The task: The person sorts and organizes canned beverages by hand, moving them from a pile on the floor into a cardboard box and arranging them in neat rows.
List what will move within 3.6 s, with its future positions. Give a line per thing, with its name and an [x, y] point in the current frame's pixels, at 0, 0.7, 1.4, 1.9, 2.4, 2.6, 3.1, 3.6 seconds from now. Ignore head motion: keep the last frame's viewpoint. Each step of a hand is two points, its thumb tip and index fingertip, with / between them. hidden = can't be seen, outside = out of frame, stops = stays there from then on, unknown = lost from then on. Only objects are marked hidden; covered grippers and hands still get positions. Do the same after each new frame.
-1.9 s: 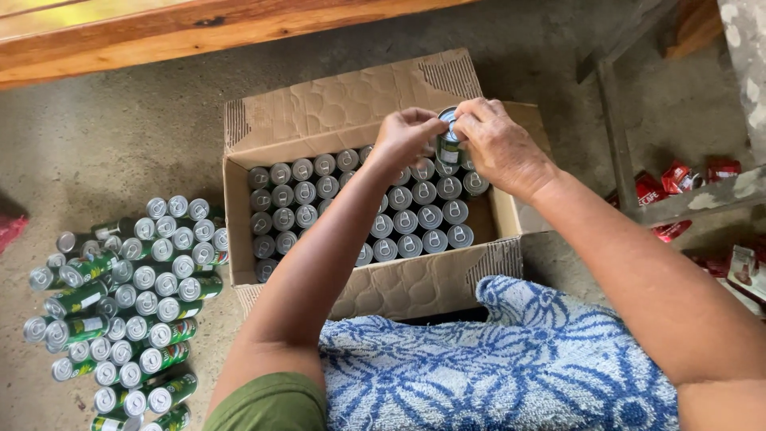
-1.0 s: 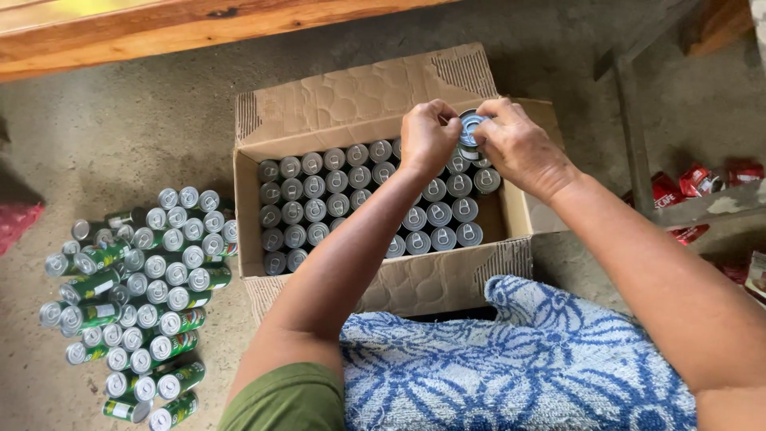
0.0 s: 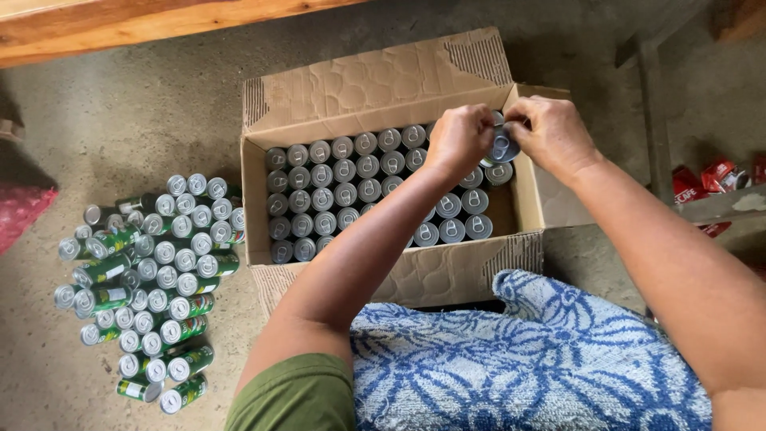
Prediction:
green pull-tab can: [500, 146] [505, 144] [501, 154] [500, 190] [503, 205] [499, 212] [504, 219] [509, 225]
left hand: [489, 129]/[490, 121] [493, 136]/[471, 149] [497, 146]/[497, 154] [490, 173]/[482, 175] [490, 196]/[491, 193] [487, 197]/[490, 198] [489, 198]/[485, 198] [483, 201]/[480, 201]
right hand: [509, 125]/[509, 114] [528, 127]/[530, 128] [513, 130]/[512, 123] [514, 173]/[518, 172] [514, 190]/[516, 189] [506, 197]/[510, 195] [508, 215]/[503, 214] [499, 238]/[502, 239]

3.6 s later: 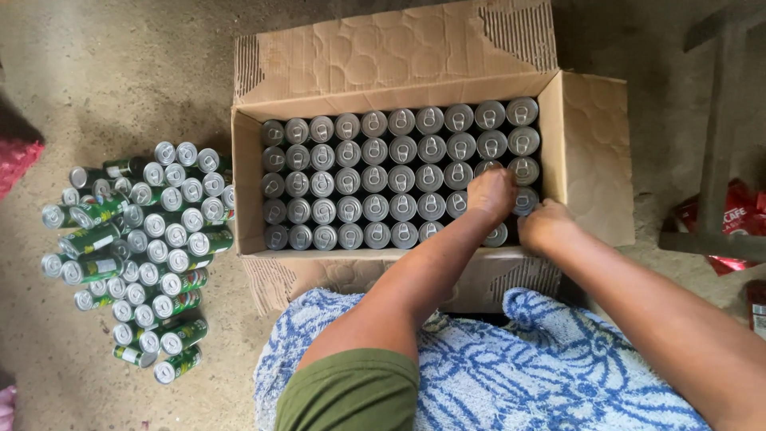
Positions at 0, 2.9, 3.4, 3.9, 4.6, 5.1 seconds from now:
green pull-tab can: [208, 243] [218, 251] [211, 268] [242, 251] [528, 200] [546, 197]
left hand: [513, 189]/[509, 188] [203, 269]/[203, 272] [198, 287]/[202, 286] [188, 288]/[194, 280] [497, 200]/[488, 186] [536, 214]/[544, 178]

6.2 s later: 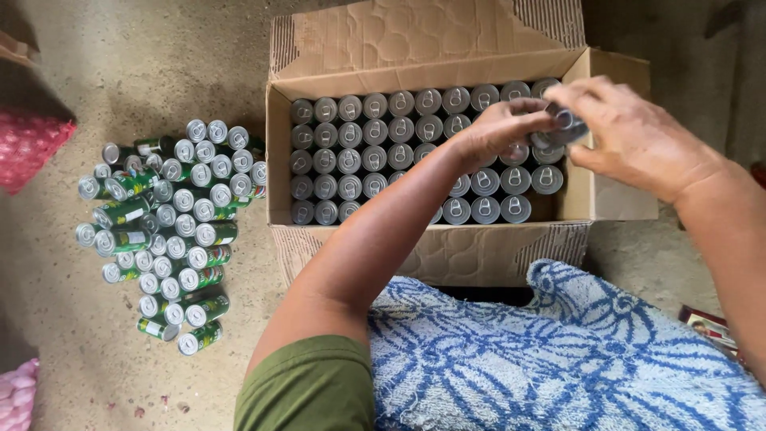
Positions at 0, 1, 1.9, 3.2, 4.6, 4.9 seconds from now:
green pull-tab can: [558, 128] [542, 191] [509, 168] [522, 163] [539, 149] [535, 133]
left hand: [557, 126]/[555, 120] [535, 174]/[533, 176] [498, 168]/[501, 149] [515, 176]/[524, 141] [528, 169]/[546, 129] [538, 148]/[519, 111]
right hand: [570, 156]/[549, 98] [558, 207]/[544, 178] [579, 138]/[574, 131] [561, 187]/[552, 164] [549, 138]/[553, 130] [555, 118]/[557, 119]

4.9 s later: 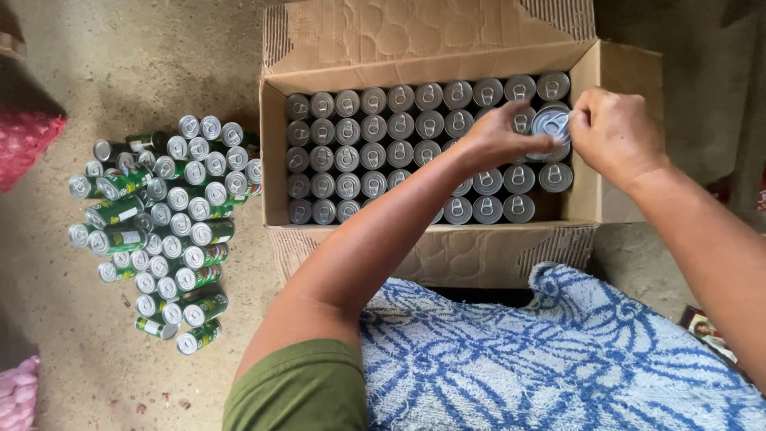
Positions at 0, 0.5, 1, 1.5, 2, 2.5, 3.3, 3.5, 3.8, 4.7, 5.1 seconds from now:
green pull-tab can: [551, 131] [549, 147] [556, 199] [559, 211] [561, 215] [548, 217] hidden hidden hidden [532, 225] [535, 230]
left hand: [554, 148]/[533, 105] [547, 157]/[532, 131] [549, 197]/[536, 183] [554, 201]/[547, 195] [554, 202]/[552, 199] [533, 209]/[543, 200] [533, 222]/[523, 225] [529, 221]/[528, 221] [527, 221]/[530, 218] [513, 222]/[503, 221] [432, 185]/[423, 185]
right hand: [573, 115]/[575, 116] [574, 125]/[572, 115] [567, 185]/[560, 181] [576, 197]/[569, 191] [577, 202]/[574, 200] [552, 199]/[552, 201] [550, 209]/[554, 209] [548, 206]/[552, 209] [546, 204]/[551, 206] [538, 218]/[539, 214] [496, 224]/[496, 222]

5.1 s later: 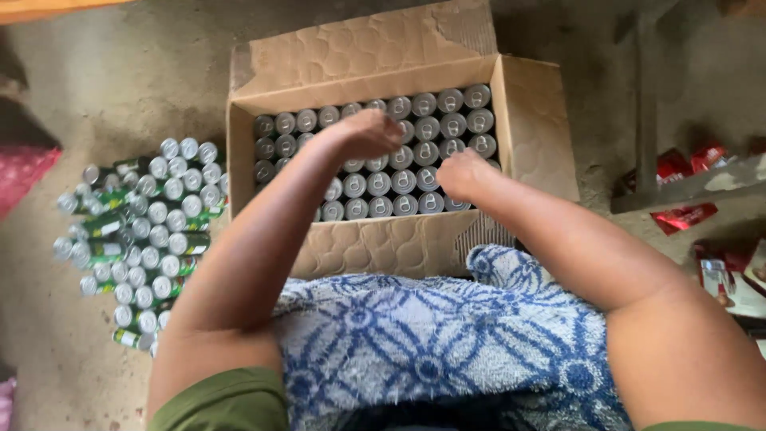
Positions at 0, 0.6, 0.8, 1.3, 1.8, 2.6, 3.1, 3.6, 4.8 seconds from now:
open cardboard box: [373, 153] [373, 153] [395, 157] [413, 152] [412, 157] [459, 149] [439, 128] [475, 128] [475, 128]
left hand: [397, 142]/[390, 146] [303, 175]/[299, 175] [269, 175]/[263, 168] [262, 176]/[250, 167] [260, 180]/[255, 168] [283, 168]/[277, 155] [277, 149]/[272, 148] [231, 182]/[213, 166] [230, 179]/[227, 170]
right hand: [455, 187]/[455, 187] [407, 244]/[413, 225] [419, 252]/[408, 225] [466, 151]/[481, 121] [526, 154]/[544, 147] [570, 149]/[591, 151] unknown

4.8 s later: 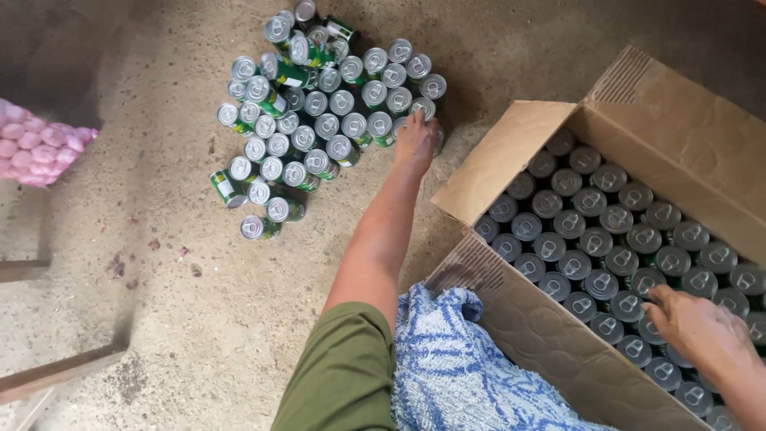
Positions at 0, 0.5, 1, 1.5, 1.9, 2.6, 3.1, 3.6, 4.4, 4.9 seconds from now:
green pull-tab can: [432, 138] [449, 141] [753, 228] outside outside outside outside [756, 271] [761, 251] [717, 171]
left hand: [428, 136]/[432, 125] [458, 151]/[437, 121] outside/[764, 171] outside outside/[734, 229] outside/[748, 207] outside/[747, 216] [764, 235]/[734, 239] [761, 228]/[726, 231] [717, 141]/[690, 156]
right hand: [648, 309]/[654, 293] [669, 287]/[671, 268] [724, 273]/outside [750, 284]/outside [738, 276]/outside outside outside [748, 306]/outside [748, 282]/outside [709, 210]/[751, 146]

